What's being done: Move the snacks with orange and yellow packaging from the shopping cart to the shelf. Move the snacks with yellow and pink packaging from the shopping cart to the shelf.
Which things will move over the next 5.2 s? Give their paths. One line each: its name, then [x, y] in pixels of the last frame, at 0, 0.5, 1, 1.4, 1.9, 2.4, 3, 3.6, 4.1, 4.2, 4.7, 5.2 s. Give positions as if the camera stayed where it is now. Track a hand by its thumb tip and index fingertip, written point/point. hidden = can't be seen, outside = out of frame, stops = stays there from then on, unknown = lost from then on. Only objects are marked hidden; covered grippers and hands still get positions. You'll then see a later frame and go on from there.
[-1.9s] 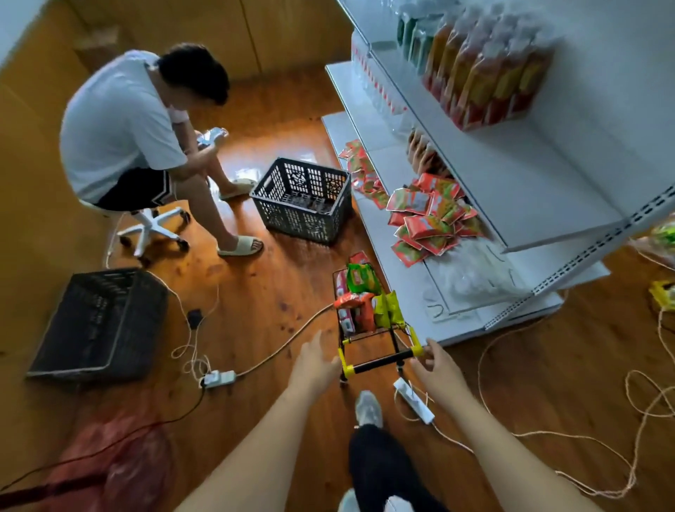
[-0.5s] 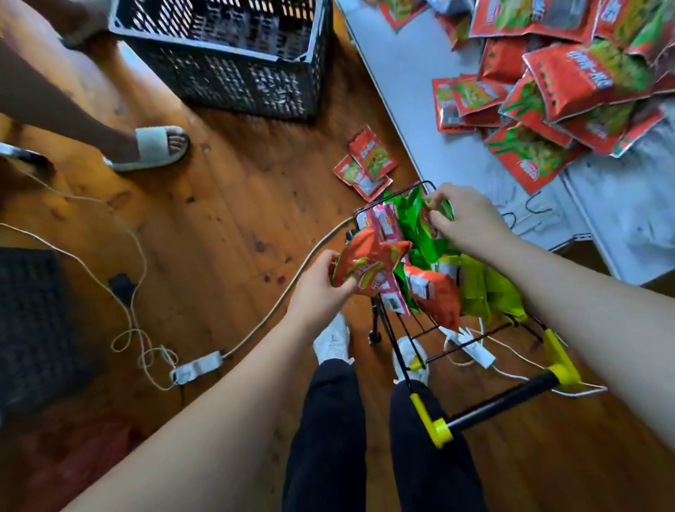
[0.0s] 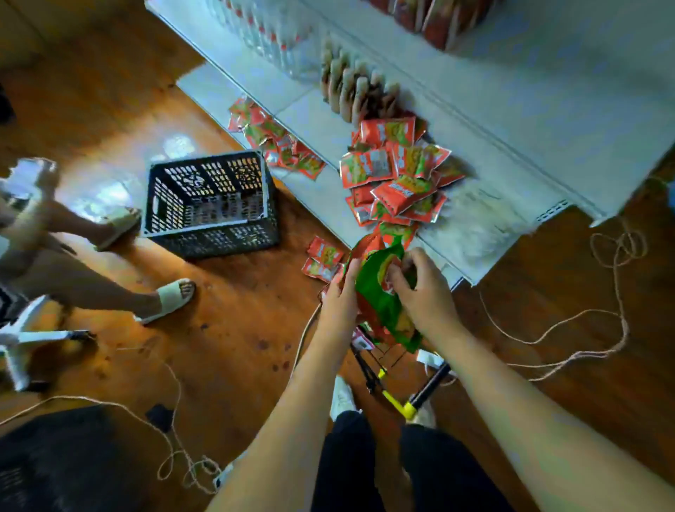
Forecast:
green chip bag: [382, 290] outside hidden hidden outside outside outside stops
orange chip bag: [366, 253] outside hidden outside outside outside outside stops
yellow chip bag: [398, 314] [398, 314] [398, 314] [398, 314] [398, 314] [398, 314] [398, 314] [398, 314] [398, 314] [398, 314] [398, 314] [384, 313]
left hand: [358, 260]/[359, 270] outside unknown
right hand: [390, 268]/[403, 274] outside unknown

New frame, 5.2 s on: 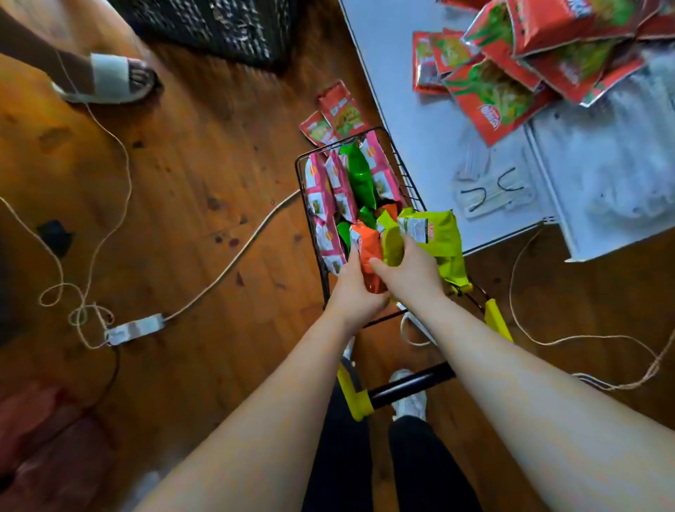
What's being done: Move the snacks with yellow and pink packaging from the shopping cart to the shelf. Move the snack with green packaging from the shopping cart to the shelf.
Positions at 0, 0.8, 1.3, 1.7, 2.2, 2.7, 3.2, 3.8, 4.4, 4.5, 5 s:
yellow chip bag: [391, 239] outside hidden hidden hidden outside outside hidden hidden hidden hidden
orange chip bag: [367, 253] hidden hidden hidden hidden outside outside hidden hidden hidden hidden
left hand: [392, 297]/[362, 239] outside unknown

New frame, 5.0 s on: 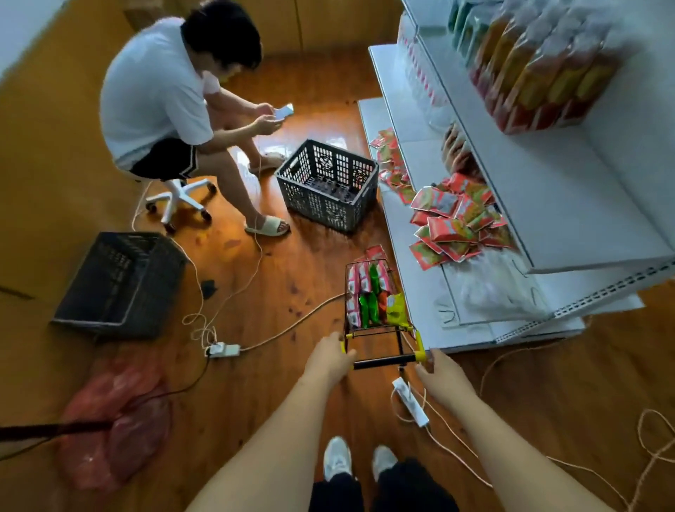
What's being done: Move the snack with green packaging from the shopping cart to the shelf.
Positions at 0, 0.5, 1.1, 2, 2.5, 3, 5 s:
yellow chip bag: [397, 309] [397, 309] [384, 305] [354, 283] [420, 252] outside hidden
pink snack bag: [353, 311] [353, 311] [352, 305] [342, 273] [403, 218] outside hidden
left hand: [356, 350]/[342, 339] [358, 300]/[354, 302] [354, 316]/[355, 320] [339, 277]/[344, 283] [418, 237]/[409, 213] outside unknown
right hand: [416, 364]/[422, 359] [393, 304]/[404, 296] [380, 306]/[387, 296] [361, 263]/[353, 285] [426, 232]/[432, 264] unknown

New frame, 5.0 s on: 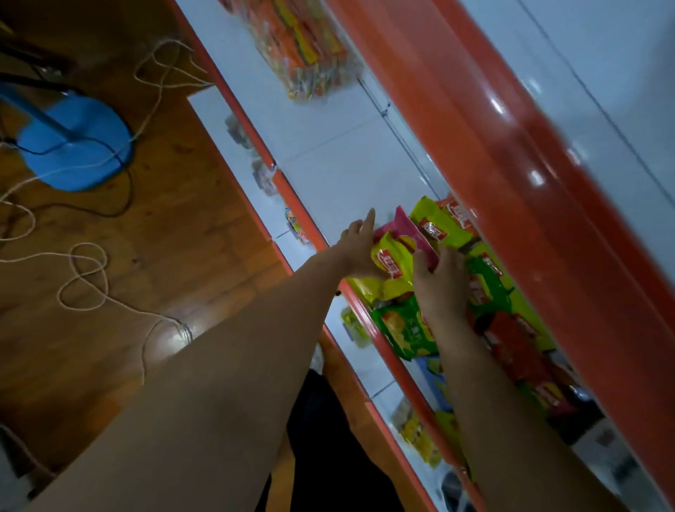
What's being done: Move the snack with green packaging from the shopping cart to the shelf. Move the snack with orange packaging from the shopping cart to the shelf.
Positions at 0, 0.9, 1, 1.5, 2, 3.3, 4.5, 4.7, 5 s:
left hand: [389, 278]/[373, 221] outside outside outside outside outside unknown
right hand: [424, 260]/[434, 266] outside outside outside outside outside unknown

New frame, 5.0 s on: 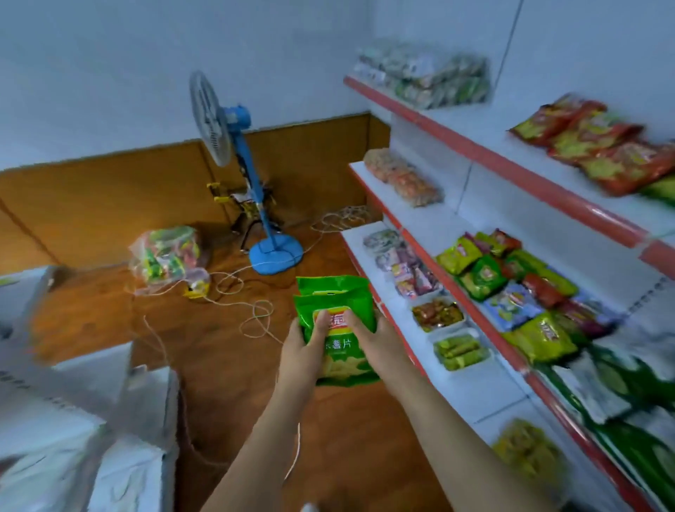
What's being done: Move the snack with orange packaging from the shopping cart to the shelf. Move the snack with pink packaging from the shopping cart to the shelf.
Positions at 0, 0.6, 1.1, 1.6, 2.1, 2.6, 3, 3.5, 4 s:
pair of green chip bags: [337, 330] [396, 214] [425, 195] [440, 202] [457, 209] [442, 187] hidden hidden hidden
left hand: [324, 308]/[322, 312] [403, 237]/[400, 234] [427, 216]/[427, 215] [443, 218]/[440, 215] [457, 222]/[447, 212] [342, 192]/[332, 196] [228, 263]/[213, 271] outside outside
right hand: [342, 310]/[344, 309] [403, 224]/[414, 224] [433, 208]/[436, 211] [457, 222]/[469, 223] [462, 219]/[473, 222] [368, 188]/[375, 186] [260, 234]/[261, 229] [103, 461]/[98, 446] outside

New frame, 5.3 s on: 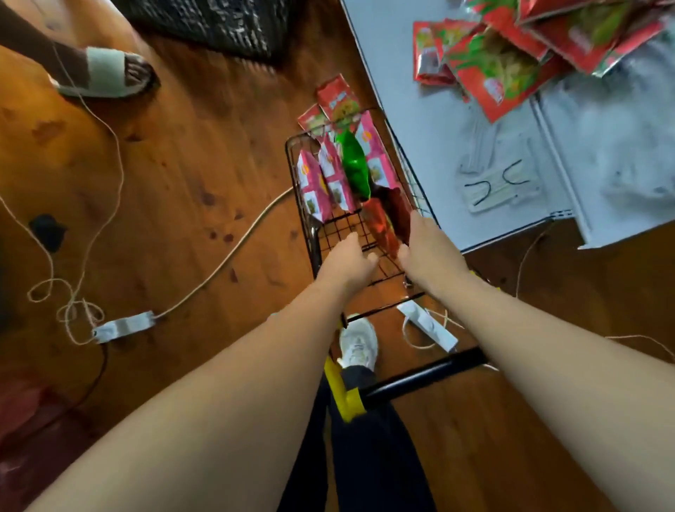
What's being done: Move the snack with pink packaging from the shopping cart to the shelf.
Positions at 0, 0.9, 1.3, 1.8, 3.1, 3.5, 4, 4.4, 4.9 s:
pair of orange chip bags: [386, 222] [378, 219] [388, 221] [449, 451] hidden hidden hidden outside hidden
left hand: [373, 250]/[350, 230] [415, 258]/[372, 201] [397, 266]/[369, 223] [299, 369]/[339, 319] unknown
right hand: [403, 244]/[413, 220] [394, 218]/[388, 228] [405, 230]/[412, 249] [464, 425]/[562, 235] unknown

